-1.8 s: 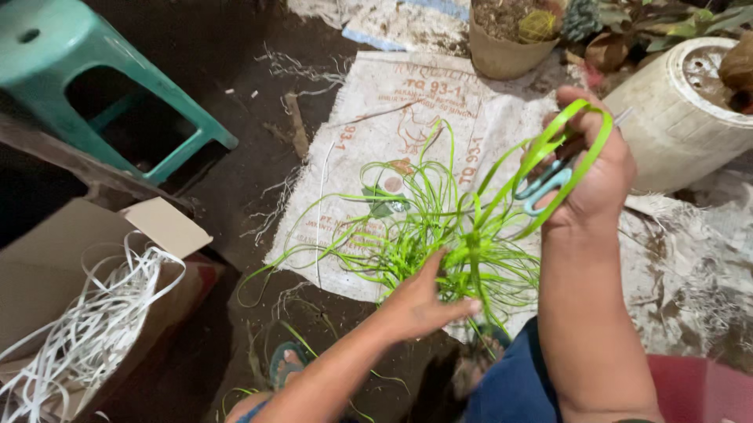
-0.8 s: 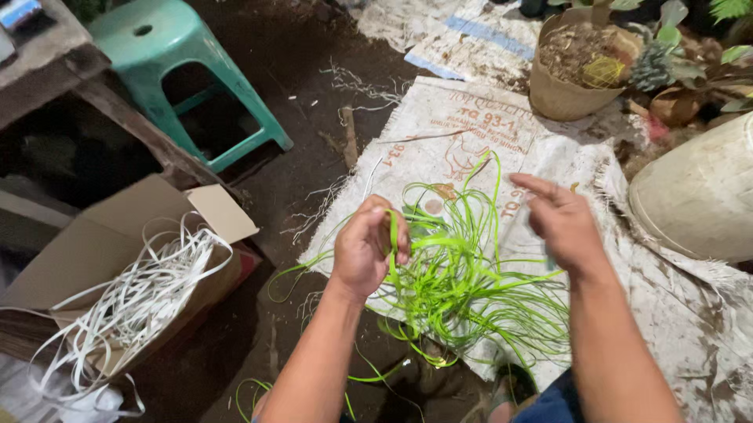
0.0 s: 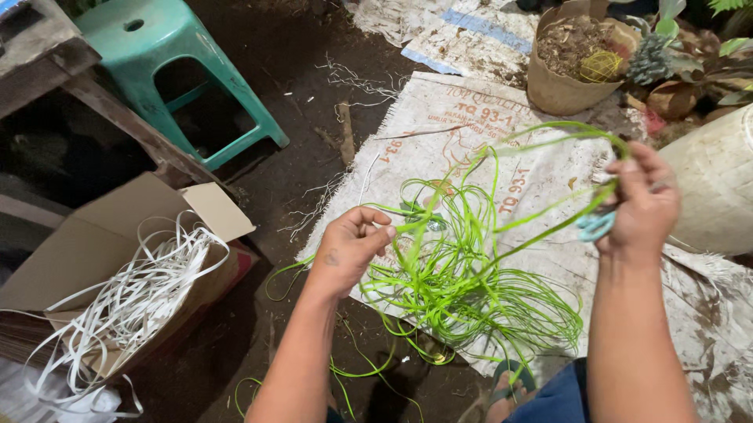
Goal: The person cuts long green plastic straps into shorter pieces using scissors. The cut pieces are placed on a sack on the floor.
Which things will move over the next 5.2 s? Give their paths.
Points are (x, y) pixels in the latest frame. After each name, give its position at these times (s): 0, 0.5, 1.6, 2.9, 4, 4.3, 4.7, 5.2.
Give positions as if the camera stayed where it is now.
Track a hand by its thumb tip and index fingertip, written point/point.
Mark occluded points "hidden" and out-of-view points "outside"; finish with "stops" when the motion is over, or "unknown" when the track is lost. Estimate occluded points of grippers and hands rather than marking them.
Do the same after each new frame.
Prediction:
light blue-handled scissors: (598, 221) (538, 253) hidden (473, 169) (547, 179) (488, 285) (462, 287) (459, 272)
long green plastic strap: (529, 133) (400, 222) (370, 127) (464, 142) (400, 239) (382, 255) (395, 224) (404, 243)
tangled bundle of green plastic strips: (459, 280) (457, 279) hidden (428, 270) (454, 260) (461, 253) stops
left hand: (389, 226)/(387, 223) (389, 231)/(396, 216) (268, 224)/(273, 224) outside/(560, 345) (389, 262)/(404, 261) (375, 239)/(380, 223) (400, 245)/(404, 243) (422, 253)/(421, 252)
right hand: (628, 168)/(633, 155) (521, 195)/(508, 201) unknown

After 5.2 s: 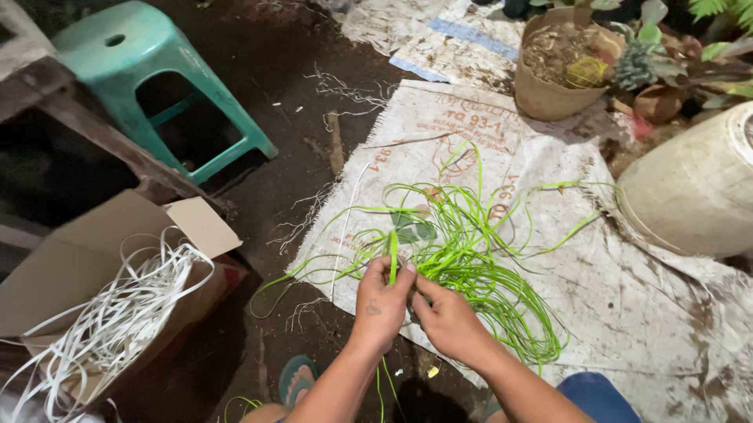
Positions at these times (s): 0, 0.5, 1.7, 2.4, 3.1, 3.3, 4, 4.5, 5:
light blue-handled scissors: (448, 286) (444, 269) (414, 321) (405, 322) stops
long green plastic strap: (393, 256) (368, 266) (366, 257) (372, 265) (377, 267) stops
left hand: (411, 266)/(410, 265) (369, 249)/(376, 238) (360, 240)/(370, 240) (365, 247)/(371, 254) (373, 250)/(379, 262) (374, 252)/(380, 261) (375, 254)/(382, 263) (369, 250)/(379, 252) (372, 253)/(383, 255)
right hand: (414, 297)/(410, 272) (456, 275)/(434, 253) (412, 337)/(394, 322) (402, 335)/(385, 318) (402, 335)/(389, 316) (403, 333)/(388, 313) (403, 330)/(387, 314) stops

